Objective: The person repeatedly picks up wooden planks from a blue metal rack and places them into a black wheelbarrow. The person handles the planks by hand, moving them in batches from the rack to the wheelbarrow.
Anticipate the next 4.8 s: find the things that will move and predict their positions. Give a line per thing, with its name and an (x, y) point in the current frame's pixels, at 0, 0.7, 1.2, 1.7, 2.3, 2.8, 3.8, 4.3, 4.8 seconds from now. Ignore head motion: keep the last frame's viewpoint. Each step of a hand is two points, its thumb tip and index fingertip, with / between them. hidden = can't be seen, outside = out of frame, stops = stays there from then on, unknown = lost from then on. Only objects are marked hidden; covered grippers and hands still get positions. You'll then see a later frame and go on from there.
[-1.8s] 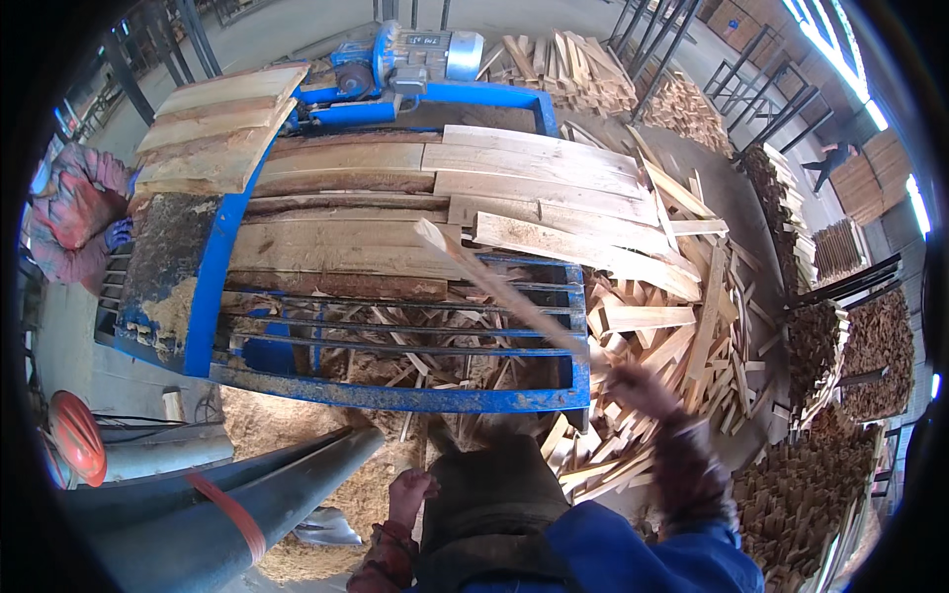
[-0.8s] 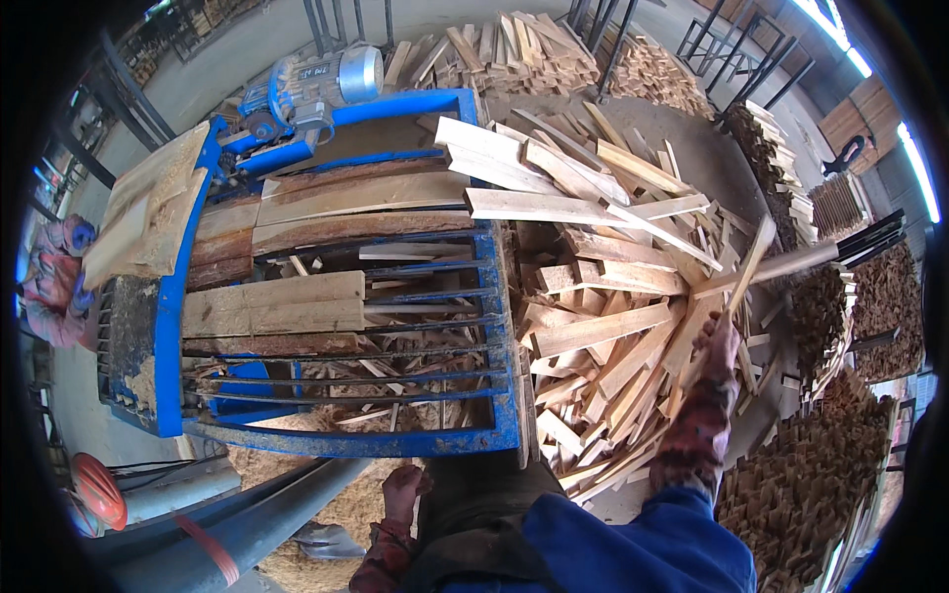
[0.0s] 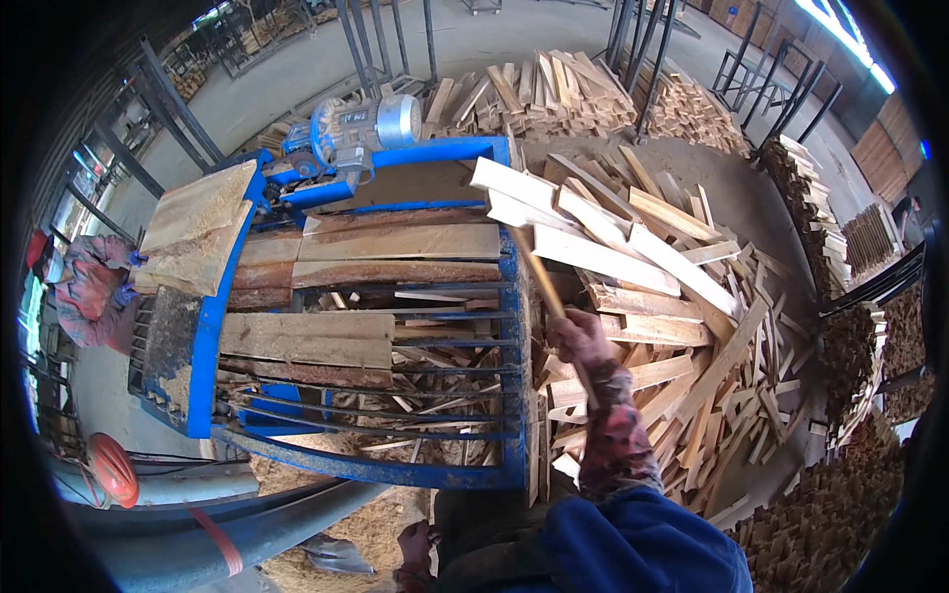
long pale wooden stick: (552, 304) (750, 315) (433, 401) (367, 490) (332, 486) (333, 491) (351, 519) (356, 506) (370, 473)
bark-covered wood slab: (304, 374) (304, 374) (304, 374) (304, 374) (308, 373) (327, 458) (368, 514) (369, 501) (391, 481)
left hand: (424, 522)/(429, 523) (440, 518)/(437, 512) (435, 449)/(462, 421) (374, 476)/(381, 472) (344, 478)/(354, 476) (321, 499)/(348, 475) (392, 533)/(396, 522) (391, 516)/(390, 511) (400, 486)/(402, 483)
right hand: (559, 318)/(555, 325) (746, 339)/(739, 351) (532, 466)/(523, 445) (442, 411)/(439, 385) (367, 363)/(385, 372) (455, 500)/(457, 493) (461, 581)/(464, 571) (474, 512)/(479, 503) (456, 435)/(454, 414)

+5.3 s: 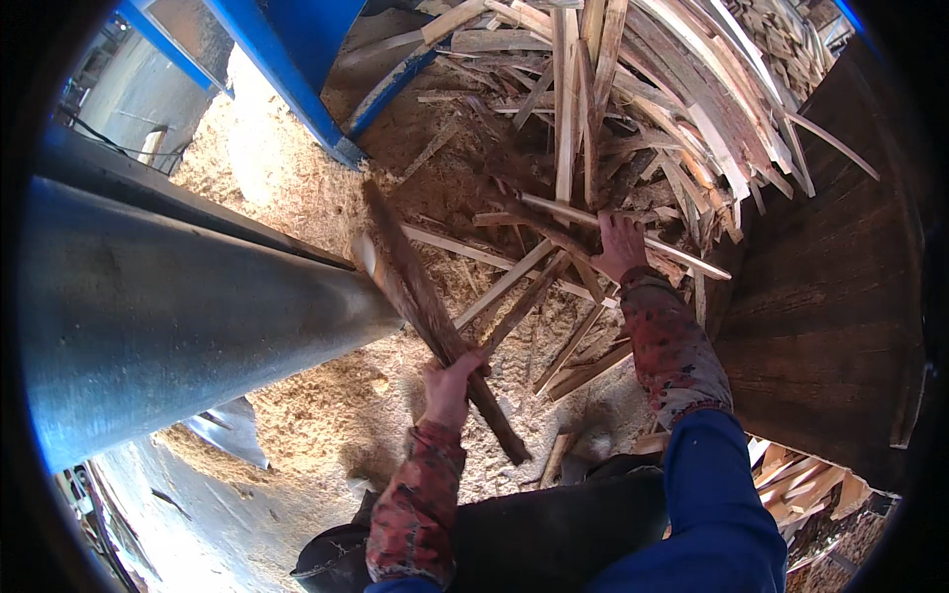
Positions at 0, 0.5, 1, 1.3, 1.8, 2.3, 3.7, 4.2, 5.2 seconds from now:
long pale wooden stick: (415, 322) (450, 337) (438, 335) (433, 298) (413, 306) hidden hidden hidden hidden
bark-covered wood slab: (440, 329) (467, 340) (459, 333) (465, 302) hidden hidden hidden hidden hidden
bundle of wood offcuts: (571, 240) (569, 244) (573, 200) (475, 282) (464, 297) (342, 322) (452, 264) (447, 283) (447, 319)
left hand: (478, 354)/(479, 351) (508, 376)/(503, 366) (502, 371)/(497, 361) (524, 366)/(514, 339) (519, 420)/(519, 372) (495, 486)/(525, 441) (516, 378)/(517, 343) (496, 331)/(488, 319) (490, 350)/(485, 346)
right hand: (595, 259)/(601, 217) (583, 273)/(593, 252) (588, 265)/(598, 249) (478, 308)/(480, 298) (497, 330)/(481, 289) (524, 348)/(524, 342) (588, 155)/(601, 158) (572, 192)/(574, 190) (554, 120)/(593, 106)

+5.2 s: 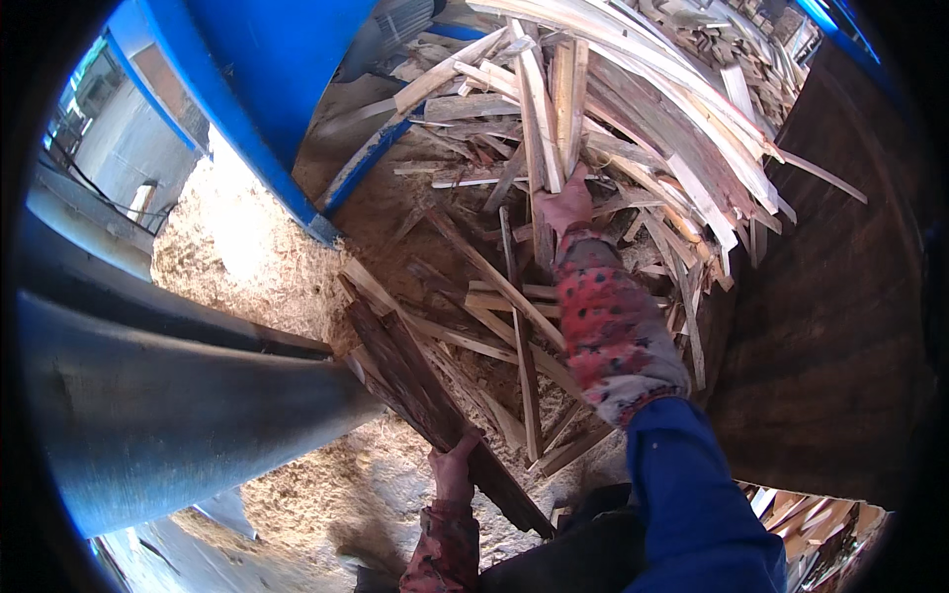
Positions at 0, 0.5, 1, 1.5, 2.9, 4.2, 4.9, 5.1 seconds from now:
bundle of wood offcuts: (430, 403) (444, 402) (453, 407) (448, 410) (483, 393) (486, 392) (475, 399) (484, 389)
wide pale plank: hidden hidden (600, 281) (517, 313) (486, 354) stops
left hand: (476, 433)/(471, 428) (484, 430)/(480, 424) (500, 439)/(494, 433) (472, 427)/(466, 421) (478, 439)/(475, 430) (474, 427)/(475, 426) (458, 434)/(459, 431) (467, 432)/(461, 425)
right hand: (530, 188)/(570, 169) (584, 252)/(600, 217) (564, 385)/(582, 343) (545, 383)/(558, 344) (604, 373)/(616, 355) (515, 371)/(527, 321) (545, 420)/(567, 418) (547, 440)/(561, 417)

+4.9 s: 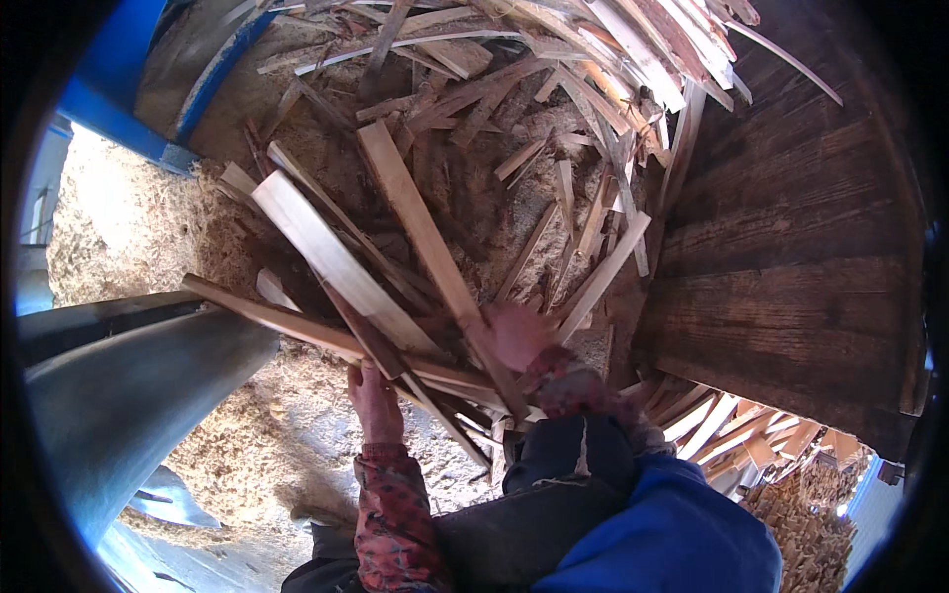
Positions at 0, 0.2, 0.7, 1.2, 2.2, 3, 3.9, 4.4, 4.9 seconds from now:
bundle of wood offcuts: (378, 311) (385, 298) (379, 297) (385, 285) (413, 278) (430, 313) (582, 506) outside hidden
narrow pale wood strip: (334, 338) (334, 338) (334, 338) (345, 325) (372, 316) (360, 371) outside outside hidden
wide pale plank: (341, 267) (341, 267) (341, 267) (341, 267) (366, 248) (278, 312) outside hidden hidden
left hand: (366, 357)/(368, 353) (375, 353)/(370, 345) (376, 350)/(378, 349) (369, 345)/(375, 332) (406, 318)/(399, 309) (368, 343)/(403, 319) outside/(570, 549) outside unknown
right hand: (464, 323)/(490, 316) (469, 347)/(482, 317) (548, 291)/(563, 277) (449, 268)/(456, 251) (453, 299)/(449, 269) (456, 327)/(452, 278) (654, 552)/(631, 485) outside unknown

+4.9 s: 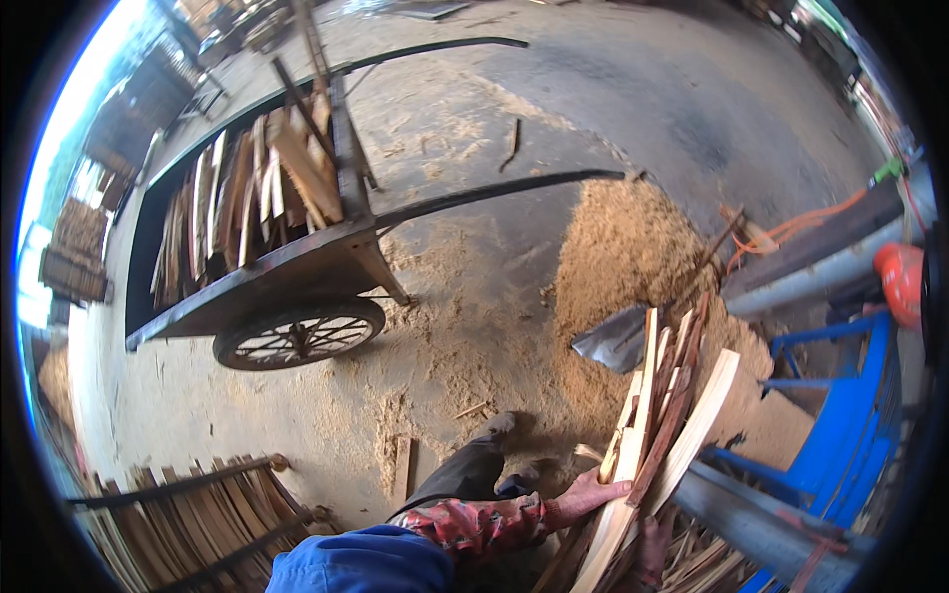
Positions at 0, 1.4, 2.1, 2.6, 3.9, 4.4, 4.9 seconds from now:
bundle of wood offcuts: (645, 452) (250, 277) (221, 240) (206, 229) stops
narrow pale wood strip: (633, 445) (176, 316) (161, 259) (170, 254) (165, 261) (152, 263) (149, 249)
wide pale plank: (694, 430) (182, 238) (164, 207) (163, 205) (163, 205) (163, 205) (177, 221)
left hand: (631, 485)/(620, 476) (198, 357)/(231, 335) (163, 268)/(184, 267) (151, 249)/(159, 259) (169, 290)/(167, 289) (165, 282)/(163, 274) (169, 266)/(163, 260)
right hand: (642, 521)/(653, 495) (197, 349)/(251, 274) (172, 246)/(215, 231) (194, 224)/(221, 204) (185, 301)/(195, 296) (159, 273)/(164, 257) (178, 274)/(191, 254)

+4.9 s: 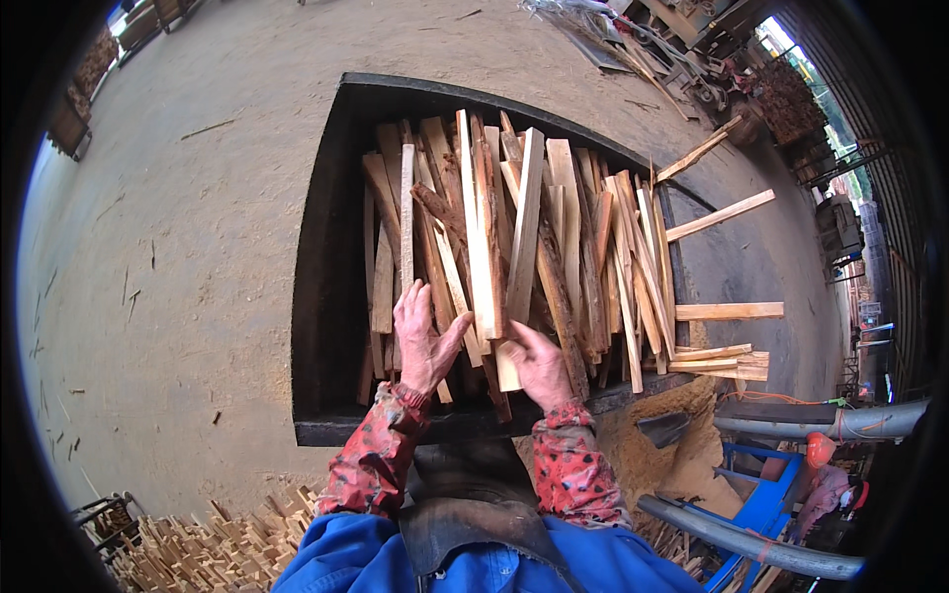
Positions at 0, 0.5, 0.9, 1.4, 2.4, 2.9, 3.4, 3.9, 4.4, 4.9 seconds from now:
wide pale plank: (522, 259) (531, 246) (578, 276) (574, 306) (569, 233) (569, 233) (569, 233) (603, 236) (675, 230) (681, 157)
flat brown plank: (390, 222) (390, 222) (390, 222) (390, 222) (412, 281) (327, 250) (231, 235) (235, 297) (240, 293) (242, 294)
left hand: (468, 318)/(426, 285) (511, 313)/(486, 263) (542, 334)/(520, 283) (472, 236)/(450, 209) (422, 221)/(425, 223) (308, 187)/(333, 180) (267, 217)/(261, 208) (285, 286)/(276, 276) (296, 290)/(288, 277) (301, 293)/(296, 281)
right hand: (501, 346)/(521, 320) (526, 315)/(518, 318) (572, 349)/(570, 350) (565, 399)/(572, 411) (576, 362)/(583, 356) (581, 349)/(580, 342) (580, 348)/(576, 343) (650, 333)/(650, 332) (765, 241)/(769, 235) (723, 92)/(728, 104)

